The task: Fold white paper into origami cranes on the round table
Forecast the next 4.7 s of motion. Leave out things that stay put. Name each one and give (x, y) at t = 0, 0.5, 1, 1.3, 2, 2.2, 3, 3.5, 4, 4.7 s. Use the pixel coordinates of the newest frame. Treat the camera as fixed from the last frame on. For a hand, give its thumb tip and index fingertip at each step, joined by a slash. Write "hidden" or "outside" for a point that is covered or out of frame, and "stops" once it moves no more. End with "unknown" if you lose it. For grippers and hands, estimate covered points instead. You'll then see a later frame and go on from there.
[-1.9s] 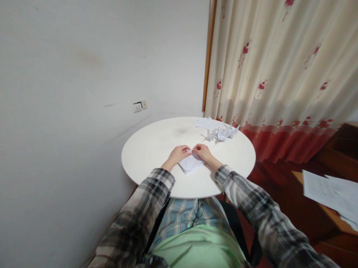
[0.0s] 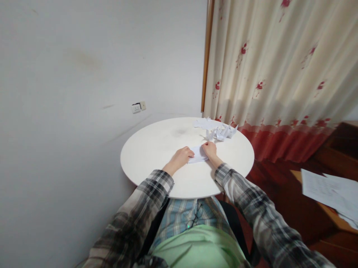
partly folded white paper: (197, 155) (199, 152) (201, 151) (201, 151) (194, 158) (196, 159) (195, 158) (195, 159) (194, 159) (190, 156)
left hand: (189, 157)/(195, 159) (188, 157)/(194, 160) (189, 157)/(193, 159) (189, 157)/(194, 159) (192, 156)/(196, 155) (195, 158)/(196, 155) (201, 164)/(195, 155) (201, 164)/(201, 159) (194, 152)/(194, 151) (187, 148)/(184, 148)
right hand: (205, 145)/(203, 146) (208, 145)/(207, 145) (212, 143)/(210, 144) (211, 143)/(210, 144) (197, 150)/(196, 149) (198, 150)/(197, 150) (198, 150)/(196, 150) (198, 150)/(196, 150) (198, 150)/(196, 149) (194, 148)/(195, 151)

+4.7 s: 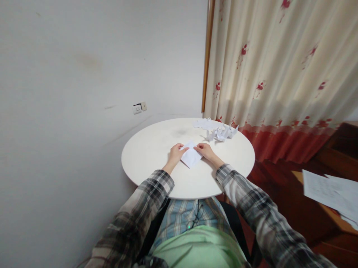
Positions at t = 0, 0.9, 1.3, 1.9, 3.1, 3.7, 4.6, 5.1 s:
partly folded white paper: (191, 156) (191, 157) (191, 158) (189, 161) (191, 157) (193, 151) stops
left hand: (188, 148)/(185, 149) (189, 148)/(186, 151) (189, 147)/(187, 151) (189, 149)/(188, 149) (187, 146)/(185, 151) (186, 145)/(186, 147) (186, 146)/(188, 144) (187, 151)/(189, 142)
right hand: (195, 148)/(196, 151) (193, 149)/(196, 152) (193, 150)/(196, 152) (193, 154)/(195, 155) (193, 149)/(195, 150) (197, 145)/(198, 147) stops

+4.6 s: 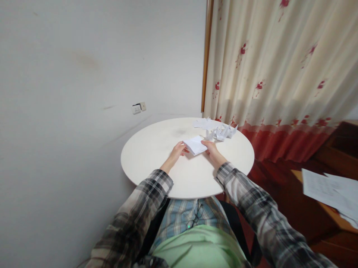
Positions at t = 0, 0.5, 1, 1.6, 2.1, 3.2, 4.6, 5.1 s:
partly folded white paper: (195, 146) (194, 148) (195, 148) (194, 148) (194, 151) (189, 154) stops
left hand: (186, 145)/(188, 144) (186, 150)/(188, 141) (187, 149)/(189, 142) (189, 151)/(188, 141) (185, 150)/(189, 145) (182, 153)/(188, 149) stops
right hand: (201, 142)/(201, 144) (200, 143)/(200, 145) (200, 142)/(201, 145) (200, 143)/(200, 146) (198, 142)/(199, 146) (197, 153)/(191, 150) (196, 152)/(195, 153) (196, 152)/(196, 153)

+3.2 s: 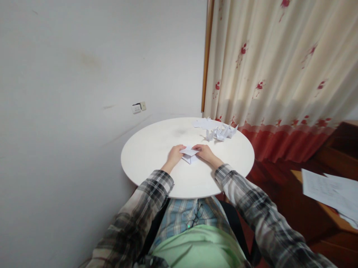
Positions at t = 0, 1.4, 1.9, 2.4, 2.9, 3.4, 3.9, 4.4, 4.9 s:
left hand: (183, 154)/(188, 149) (181, 152)/(187, 148) (182, 152)/(187, 147) (182, 152)/(187, 147) (180, 150)/(185, 143) (191, 156)/(196, 154) stops

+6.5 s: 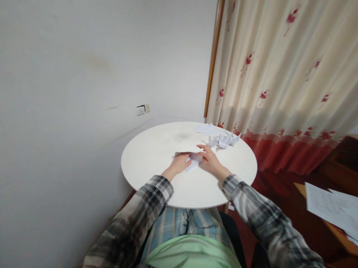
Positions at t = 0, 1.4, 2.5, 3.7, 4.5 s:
left hand: (190, 160)/(192, 154) (195, 162)/(199, 158) (196, 163)/(197, 153) (198, 163)/(198, 157) (198, 168)/(199, 162)
right hand: (206, 158)/(195, 156) (203, 156)/(199, 156) (203, 157)/(198, 158) (200, 159)/(197, 158) (198, 160)/(196, 159)

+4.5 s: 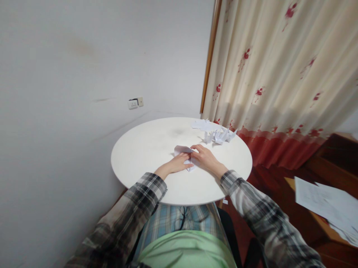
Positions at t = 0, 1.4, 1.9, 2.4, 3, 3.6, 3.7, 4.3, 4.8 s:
partly folded white paper: (185, 155) (184, 154) (184, 156) (186, 162) stops
left hand: (193, 166)/(194, 159) (189, 159)/(188, 158) (190, 159)/(188, 161) (192, 160)/(190, 161) (191, 163)/(192, 159) (188, 165)/(192, 160) (188, 164)/(192, 160) (192, 161)/(189, 160) (191, 161)/(189, 160)
right hand: (193, 157)/(191, 156) (190, 162)/(191, 146) (188, 168)/(189, 149) (187, 173)/(187, 148) (190, 168)/(189, 151) stops

